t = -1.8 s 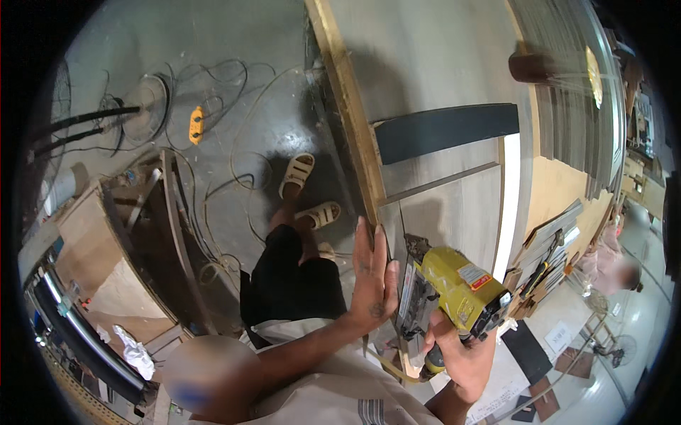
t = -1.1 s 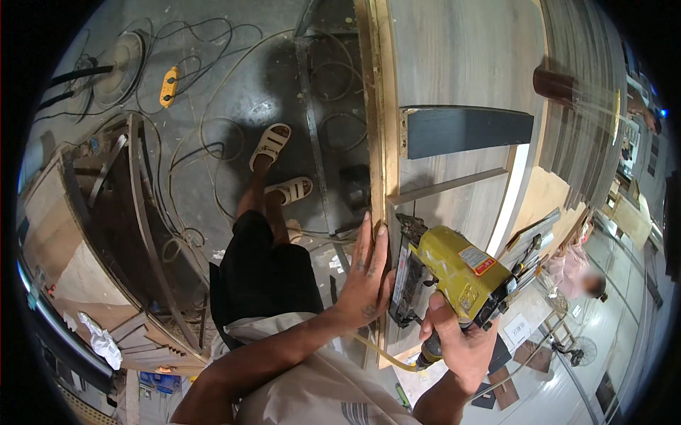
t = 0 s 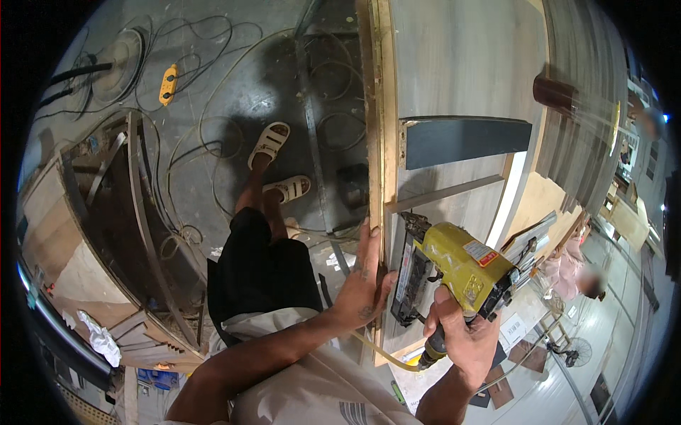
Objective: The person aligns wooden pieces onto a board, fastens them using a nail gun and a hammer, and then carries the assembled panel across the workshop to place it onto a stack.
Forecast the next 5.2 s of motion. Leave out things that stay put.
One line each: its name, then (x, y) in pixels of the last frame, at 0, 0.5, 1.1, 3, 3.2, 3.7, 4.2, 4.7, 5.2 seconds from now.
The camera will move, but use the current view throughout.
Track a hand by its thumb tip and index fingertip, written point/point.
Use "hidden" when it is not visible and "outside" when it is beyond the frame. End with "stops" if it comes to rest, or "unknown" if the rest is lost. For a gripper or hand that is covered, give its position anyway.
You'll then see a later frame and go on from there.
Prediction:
yellow pneumatic nail gun: (458, 270) (455, 268) (489, 313) (520, 232) (514, 232) (481, 324) (439, 335) (451, 316) (416, 351)
left hand: (396, 274)/(374, 230) (396, 274)/(372, 229) (387, 274)/(376, 228) (447, 216)/(464, 186) (447, 215)/(464, 185) (468, 211)/(480, 181) (455, 261)/(468, 261) (450, 268)/(462, 261) (433, 287)/(453, 277)
right hand: (440, 292)/(440, 286) (435, 295)/(441, 286) (472, 331)/(471, 326) (519, 243)/(509, 246) (511, 246)/(502, 246) (474, 330)/(471, 327) (438, 343)/(434, 341) (451, 319)/(449, 318) (414, 352)/(408, 350)

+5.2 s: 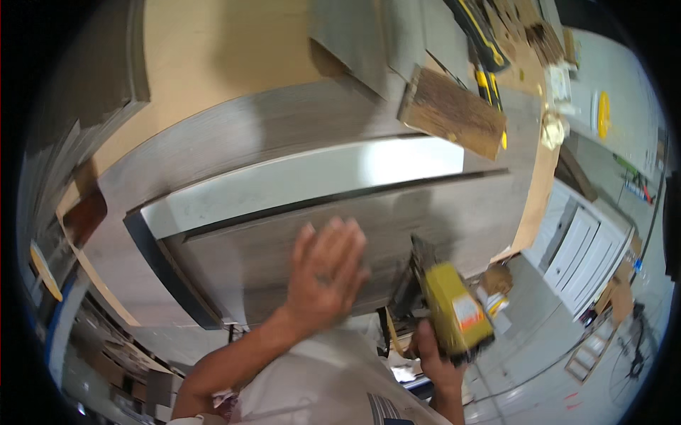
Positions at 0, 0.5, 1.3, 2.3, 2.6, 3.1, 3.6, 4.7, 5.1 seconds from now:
yellow pneumatic nail gun: (449, 304) (382, 347) (377, 345) (485, 306) (466, 315) (468, 314) (468, 315) (477, 308) (481, 306)
left hand: (355, 265)/(352, 234) (335, 311)/(351, 282) (337, 312)/(327, 279) (488, 197)/(505, 164) (495, 188)/(511, 156) (495, 188)/(508, 153) (494, 188)/(508, 154) (494, 187)/(507, 152) (489, 185)/(507, 155)
right hand: (414, 331)/(420, 322) (371, 369)/(392, 342) (367, 373)/(389, 340) (471, 319)/(477, 311) (458, 334)/(472, 307) (461, 337)/(473, 306) (461, 334)/(471, 309) (465, 332)/(482, 303) (471, 332)/(484, 302)

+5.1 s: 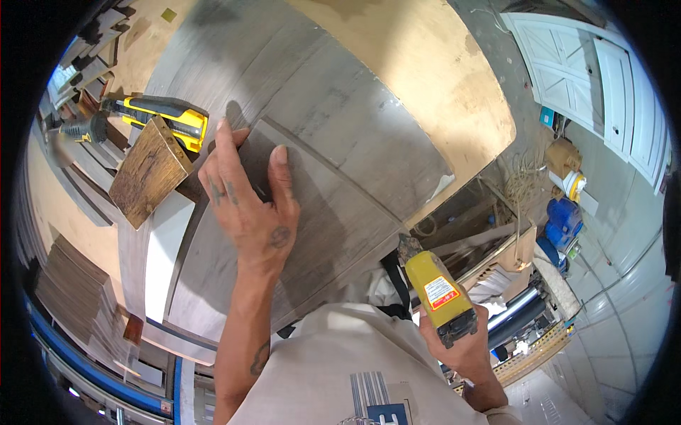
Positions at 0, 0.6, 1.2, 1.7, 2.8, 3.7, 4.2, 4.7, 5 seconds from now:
yellow pneumatic nail gun: (435, 289) (319, 197) (309, 160) (321, 157) (337, 129) (336, 68) (346, 69) stops
grey wooden cabinet door panel: (309, 239) (309, 239) (309, 239) (309, 239) (309, 239) (309, 239) (309, 239) (309, 239) (261, 228)
left hand: (278, 152)/(226, 119) (263, 180)/(213, 159) (274, 179)/(223, 159) (273, 178)/(220, 156) (273, 181)/(216, 163) (187, 309)/(174, 313) (208, 327)/(205, 325) (185, 315)/(182, 311) (176, 313)/(178, 307)
right hand: (421, 331)/(438, 282) (364, 255)/(366, 225) (365, 232)/(367, 202) (378, 225)/(379, 197) (369, 181)/(394, 155) (396, 148)/(391, 116) (387, 202)/(381, 172) (320, 124)/(343, 92) (308, 118)/(341, 88)

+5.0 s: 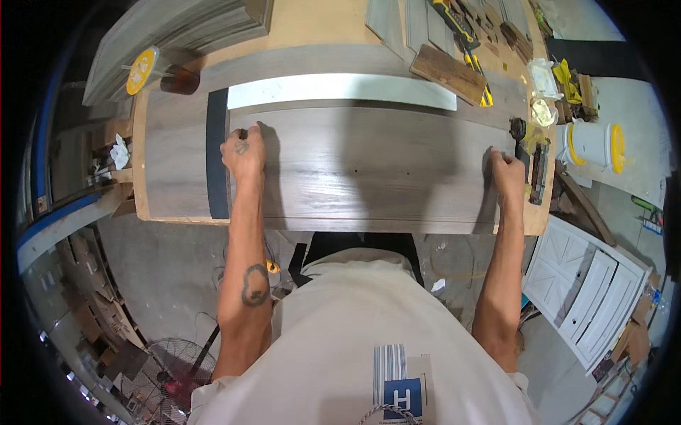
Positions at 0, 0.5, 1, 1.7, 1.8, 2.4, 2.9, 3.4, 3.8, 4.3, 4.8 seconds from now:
grey wooden cabinet door panel: (378, 170) (374, 144) (360, 190) (358, 176) (367, 169) (364, 162) stops
dark brown wooden block: (448, 73) (448, 73) (448, 73) (448, 73) (445, 73) (288, 187) (296, 184) stops
hammer with black and yellow handle: (450, 21) (450, 21) (450, 21) (450, 21) (450, 21) (450, 21) (427, 0) (456, 70) (376, 249) (356, 256) (347, 254)
left hand: (251, 124)/(240, 130) (178, 131)/(179, 143) (186, 219)/(185, 213) (255, 210)/(232, 201) (257, 204)/(240, 200) (269, 201)/(245, 194) (269, 201)/(238, 197) (269, 198)/(241, 194) stops
right hand: (493, 150)/(501, 157) (564, 187)/(546, 185) (555, 243)/(549, 241) (468, 125)/(489, 94) (462, 106)/(472, 68) (327, 209)/(311, 186) (436, 35)/(442, 21) (462, 90)/(454, 99) (359, 270)/(366, 273) (338, 273)/(343, 279) (334, 273)/(340, 274)

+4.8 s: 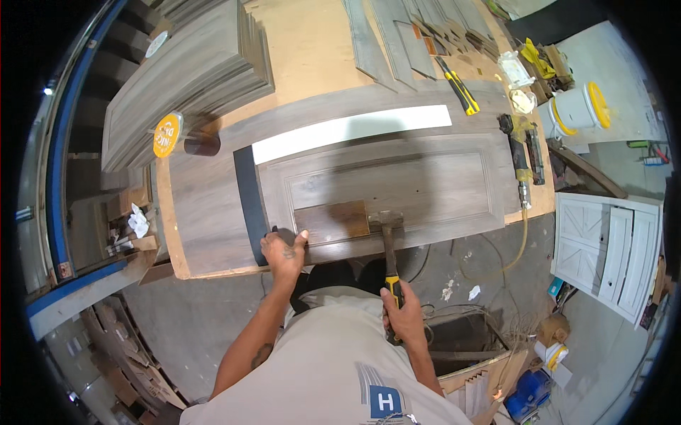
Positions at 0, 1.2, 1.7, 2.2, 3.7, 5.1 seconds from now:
hammer with black and yellow handle: (392, 272) (417, 267) (531, 274) (546, 248) (487, 289) (439, 250)
left hand: (306, 234)/(280, 238) (326, 235)/(303, 208) (480, 234)/(493, 223) (500, 175)/(498, 157) (440, 241)/(470, 218) (466, 137)/(462, 116)
right hand: (384, 292)/(388, 292) (406, 290)/(409, 289) (518, 284)/(514, 289) (535, 258)/(532, 263) (496, 272)/(491, 274) (436, 244)/(427, 246)

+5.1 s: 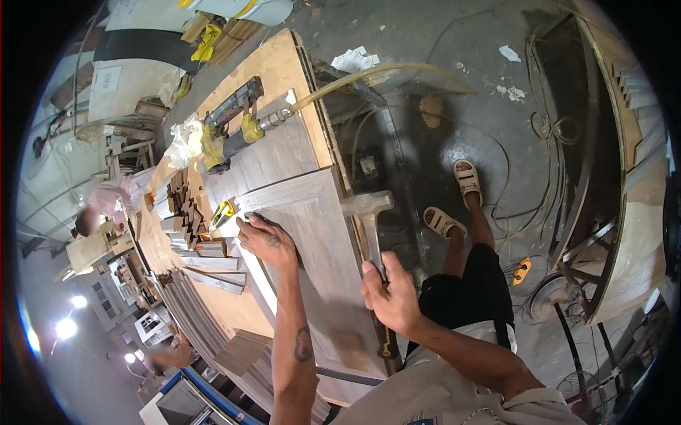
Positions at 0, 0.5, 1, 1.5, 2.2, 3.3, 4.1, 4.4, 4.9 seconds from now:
grey wooden cabinet door panel: (325, 260) (325, 260) (325, 260) (325, 260) (325, 260) (325, 260) (337, 286) (336, 298) (329, 316)
hammer with black and yellow handle: (375, 260) (389, 257) (392, 250) (401, 256) (534, 307) (220, 248) stops
left hand: (254, 217)/(239, 219) (252, 218)/(235, 221) (253, 220)/(234, 222) (251, 219)/(232, 222) (335, 189)/(313, 195) (387, 353)/(401, 357) (375, 332)/(401, 344) (384, 353)/(409, 345) (365, 343)/(365, 354)
right hand: (365, 267)/(373, 271) (373, 265)/(379, 270) (368, 261)/(375, 266) (388, 257)/(388, 264) (547, 246)/(541, 261) (314, 241)/(292, 250) (320, 326)/(310, 328) (326, 341)/(317, 341) (292, 238)/(271, 236)

